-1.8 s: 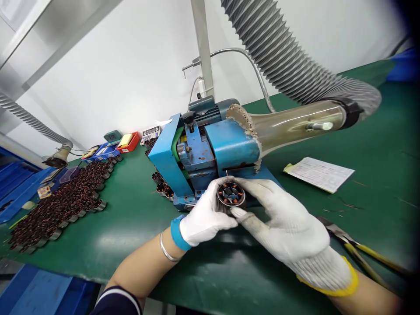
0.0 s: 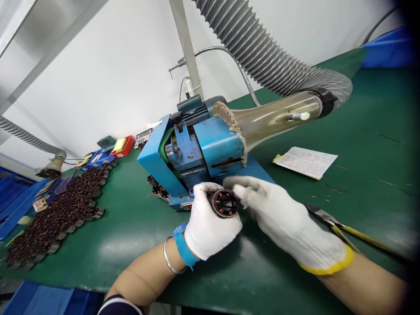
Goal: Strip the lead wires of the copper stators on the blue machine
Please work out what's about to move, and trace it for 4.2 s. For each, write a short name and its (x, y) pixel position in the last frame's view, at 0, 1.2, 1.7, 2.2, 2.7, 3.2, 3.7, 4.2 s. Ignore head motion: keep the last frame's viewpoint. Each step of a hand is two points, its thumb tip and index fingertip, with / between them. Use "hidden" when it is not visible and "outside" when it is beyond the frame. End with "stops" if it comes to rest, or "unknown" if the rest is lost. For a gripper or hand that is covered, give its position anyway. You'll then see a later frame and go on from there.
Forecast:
copper-wound stator: (224, 204) (220, 183) (228, 204) (222, 191) (222, 188) (221, 199) (228, 187) (231, 187)
left hand: (230, 210)/(220, 191) (237, 188)/(221, 172) (245, 209)/(227, 190) (249, 200)/(223, 180) (247, 195)/(222, 178) (239, 206)/(218, 184) (245, 198)/(228, 173) (242, 199)/(243, 176)

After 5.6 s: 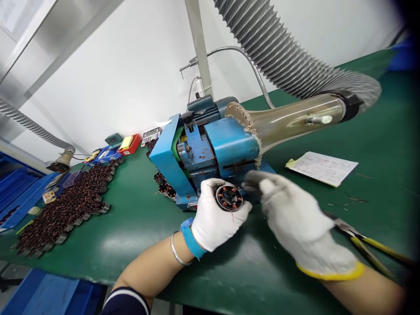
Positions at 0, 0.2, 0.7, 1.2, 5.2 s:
copper-wound stator: (228, 198) (237, 200) (237, 196) (235, 189) hidden
left hand: (251, 205)/(227, 185) (253, 209)/(235, 186) (251, 202)/(232, 183) (252, 197)/(231, 177) (165, 199)/(157, 182)
right hand: (254, 177)/(250, 176) (237, 187)/(233, 181) (236, 181)/(231, 176) (236, 178)/(233, 172) unknown

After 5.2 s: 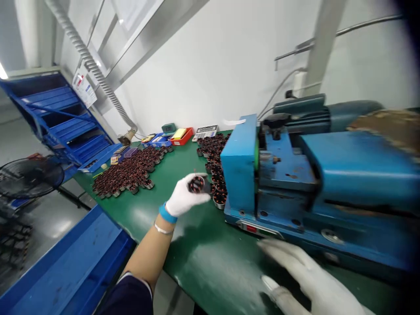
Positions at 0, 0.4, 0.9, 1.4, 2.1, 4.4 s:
copper-wound stator: (196, 185) (330, 235) (359, 222) (364, 230) (354, 244) (339, 248)
left hand: (213, 199)/(207, 178) (350, 271)/(320, 223) (388, 252)/(348, 217) (386, 261)/(347, 220) (388, 280)/(336, 222) (374, 280)/(337, 226)

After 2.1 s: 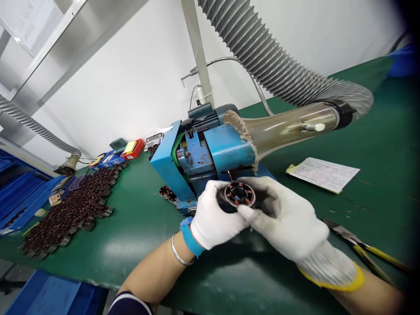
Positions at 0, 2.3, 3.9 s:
right hand: (237, 197)/(237, 177) (247, 184)/(245, 178) (245, 188)/(237, 181)

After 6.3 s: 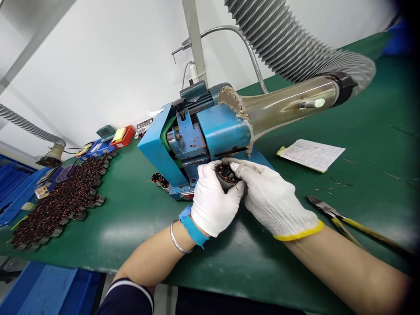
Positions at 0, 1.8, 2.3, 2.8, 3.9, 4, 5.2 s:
copper-wound stator: (227, 175) (106, 196) stops
copper-wound stator: (156, 179) (159, 183) (151, 192) (146, 192) (228, 166) (228, 168) (223, 185)
left hand: (240, 181)/(223, 164) (163, 192)/(157, 183) (162, 193)/(151, 190) (158, 194)/(149, 186) (239, 172)/(228, 177) (240, 173)/(229, 177) (235, 193)/(224, 167)

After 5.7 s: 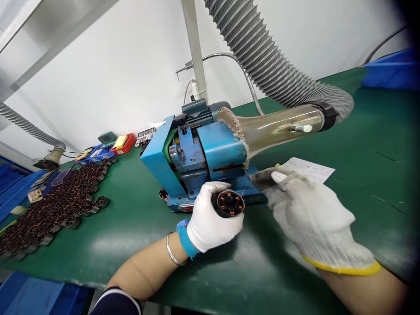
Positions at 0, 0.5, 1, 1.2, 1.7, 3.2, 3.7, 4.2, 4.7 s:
copper-wound stator: (229, 203) (229, 203) (223, 188) (224, 186) (226, 187) (219, 197) (223, 198) (227, 202) (225, 187)
left hand: (239, 211)/(228, 188) (247, 210)/(221, 192) (226, 194)/(215, 185) (230, 191)/(217, 183) (232, 193)/(221, 184) (239, 203)/(221, 185) (237, 207)/(218, 181) (239, 205)/(223, 188) (229, 194)/(218, 177)

